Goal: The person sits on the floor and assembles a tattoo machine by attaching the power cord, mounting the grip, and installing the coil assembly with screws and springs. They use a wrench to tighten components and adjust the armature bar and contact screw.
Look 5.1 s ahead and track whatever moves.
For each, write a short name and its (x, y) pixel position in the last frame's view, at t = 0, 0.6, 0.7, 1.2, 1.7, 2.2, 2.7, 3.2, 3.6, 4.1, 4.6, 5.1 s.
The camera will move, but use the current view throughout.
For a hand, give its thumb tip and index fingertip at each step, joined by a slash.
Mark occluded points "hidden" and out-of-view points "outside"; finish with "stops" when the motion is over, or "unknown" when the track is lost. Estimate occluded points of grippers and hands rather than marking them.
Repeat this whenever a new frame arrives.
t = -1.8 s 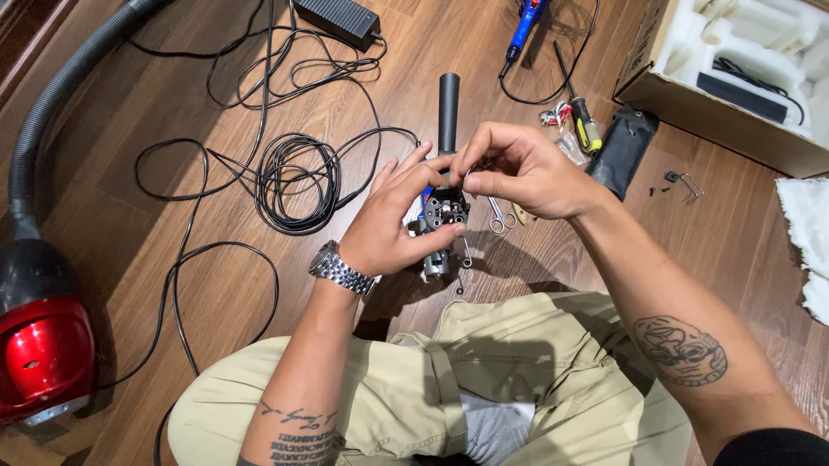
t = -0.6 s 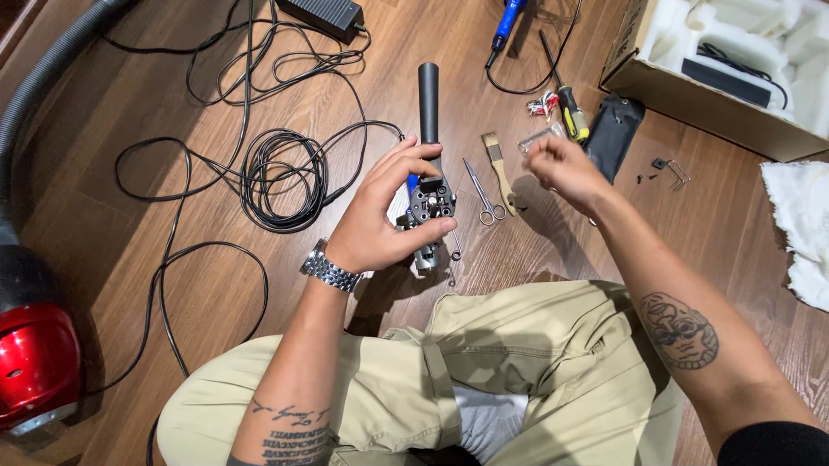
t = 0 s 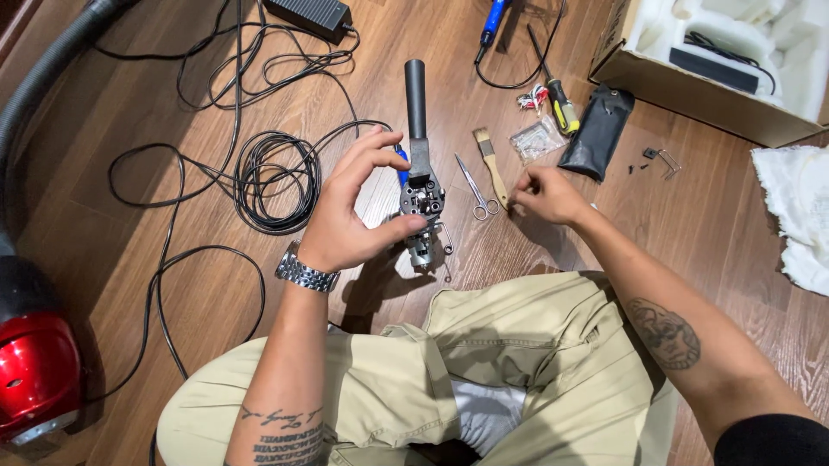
metal machine with black handle: (421, 194) (414, 194) (414, 194) (413, 195) (412, 196) (411, 194) (410, 194) (410, 195) (409, 196) (409, 201) stops
small hex key: (513, 203) (414, 205) (408, 212) (399, 213) (384, 227) (353, 218) (362, 218) (345, 226) (340, 227) (336, 225) (328, 235) (320, 241)
left hand: (429, 225)/(409, 170) (428, 218)/(414, 173) (427, 218)/(413, 173) (425, 217)/(411, 172) (425, 218)/(411, 173) (430, 217)/(413, 165) (434, 218)/(421, 166) (431, 216)/(420, 167) (432, 220)/(420, 163) (435, 219)/(418, 184) (436, 215)/(421, 192) (437, 214)/(422, 195)
right hand: (511, 201)/(513, 194) (456, 197)/(444, 191) (455, 200)/(437, 193) (454, 203)/(444, 193) (447, 209)/(429, 197) (457, 188)/(444, 175) (433, 188)/(438, 167) (430, 196)/(430, 184) (432, 197)/(427, 192) (435, 194)/(431, 189) (440, 195)/(427, 188) (441, 199)/(429, 196)

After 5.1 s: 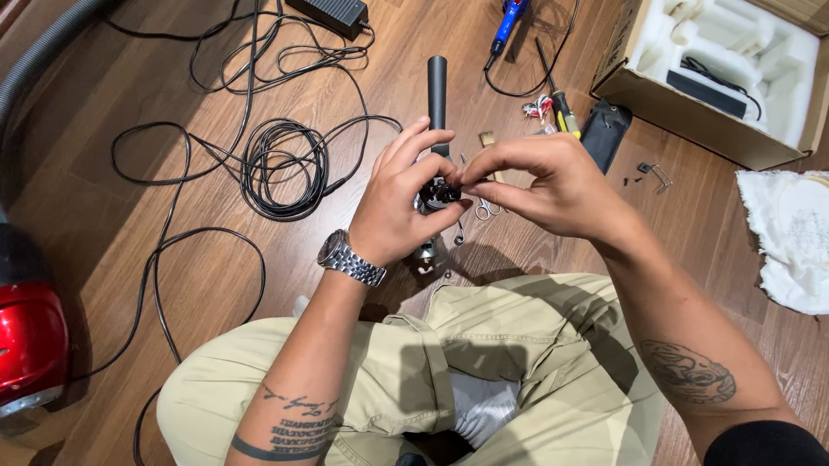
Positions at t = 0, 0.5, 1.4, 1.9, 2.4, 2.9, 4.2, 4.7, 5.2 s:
right hand: (476, 188)/(466, 184) (486, 180)/(475, 179) (473, 177)/(457, 170) (492, 184)/(466, 164) (483, 188)/(460, 173) (500, 189)/(465, 173) (487, 197)/(468, 180) (497, 197)/(462, 185) (480, 197)/(473, 185)

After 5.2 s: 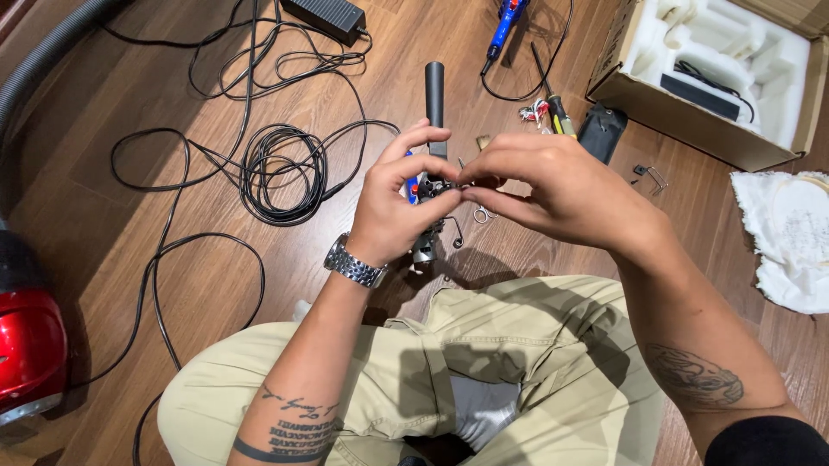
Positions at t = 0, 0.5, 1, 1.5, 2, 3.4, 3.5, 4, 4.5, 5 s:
left hand: (457, 200)/(457, 181) (461, 196)/(463, 187) (456, 199)/(455, 186) (458, 197)/(457, 183) (456, 213)/(457, 159) stops
right hand: (476, 197)/(469, 186) (495, 202)/(454, 187) (474, 203)/(466, 188) (481, 197)/(462, 188) (470, 198)/(460, 191) (482, 199)/(476, 198) (482, 201)/(479, 200) (479, 196)/(487, 205) (479, 197)/(476, 202) (474, 202)/(480, 202)

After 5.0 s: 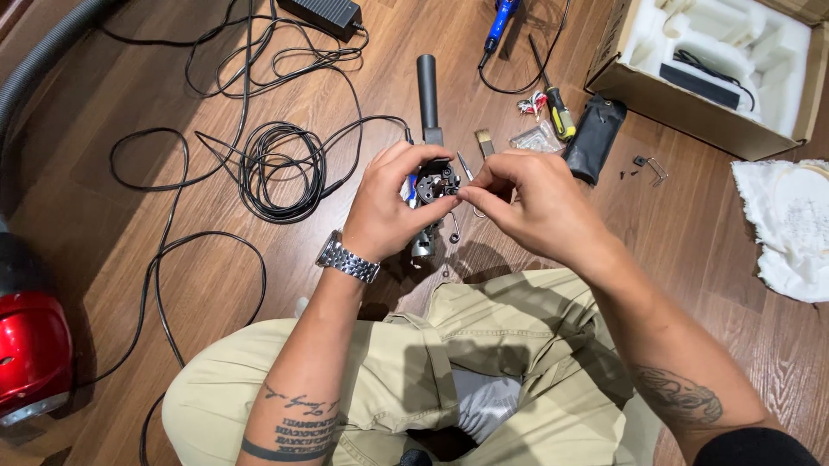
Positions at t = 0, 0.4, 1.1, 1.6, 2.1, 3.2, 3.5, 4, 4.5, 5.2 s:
small hex key: (459, 192) (458, 188) (461, 189) (467, 191) (470, 187) (459, 166) (456, 167) (452, 168) stops
right hand: (475, 198)/(481, 198) (466, 199)/(480, 205) (477, 198)/(477, 200) (489, 200)/(475, 193) (489, 196)/(477, 186) (484, 164)/(474, 162) (483, 166)/(476, 169) (471, 172)/(479, 175) (460, 178)/(479, 178) (462, 177)/(482, 182)

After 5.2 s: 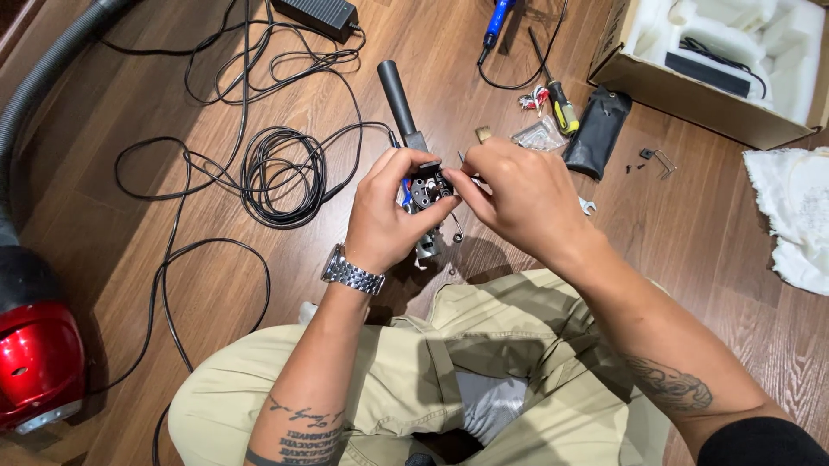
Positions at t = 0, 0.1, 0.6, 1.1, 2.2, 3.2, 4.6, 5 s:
metal machine with black handle: (427, 186) (429, 187) (431, 188) (446, 189) (438, 174) stops
small black screw: (628, 168) (628, 168) (628, 168) (628, 168) hidden (470, 166) hidden hidden
small black screw: (641, 166) (641, 166) (641, 166) (641, 166) hidden hidden (431, 189) hidden
left hand: (453, 203)/(437, 161) (456, 205)/(439, 161) (463, 209)/(447, 159) (451, 187)/(433, 145) (437, 158)/(425, 141) (463, 180)/(461, 161) (415, 202)/(423, 193) (411, 205)/(419, 196)
right hand: (456, 176)/(476, 181) (463, 176)/(468, 178) (550, 144)/(545, 124) (642, 183)/(640, 187) (623, 154)/(628, 146) (487, 174)/(482, 154) (450, 204)/(441, 207) (445, 195)/(414, 189)

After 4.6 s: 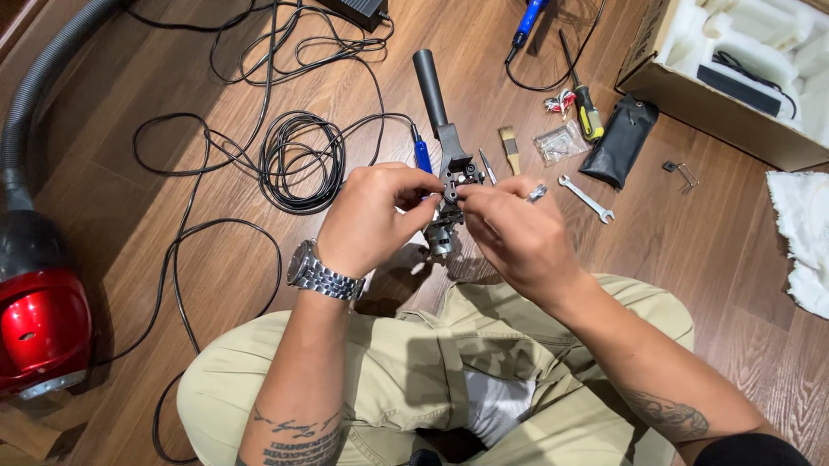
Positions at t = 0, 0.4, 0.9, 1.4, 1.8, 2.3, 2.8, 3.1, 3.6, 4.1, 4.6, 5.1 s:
small black screw: hidden hidden hidden (503, 162) (465, 176) (457, 180) (457, 180) hidden hidden hidden hidden hidden
left hand: (432, 201)/(440, 192) (427, 204)/(436, 195) (438, 206)/(444, 187) (447, 202)/(452, 182) (449, 203)/(452, 190) (449, 207)/(450, 193) (453, 207)/(449, 190) (448, 205)/(451, 192) stops
right hand: (469, 206)/(460, 209) (465, 197)/(433, 188) (499, 206)/(495, 167) (507, 176)/(494, 154) (484, 184)/(478, 165) (476, 191)/(467, 175) (476, 191)/(467, 174) (473, 193)/(464, 178) (473, 196)/(462, 183) (472, 199)/(456, 179) (477, 186)/(457, 174) (477, 195)/(459, 181)

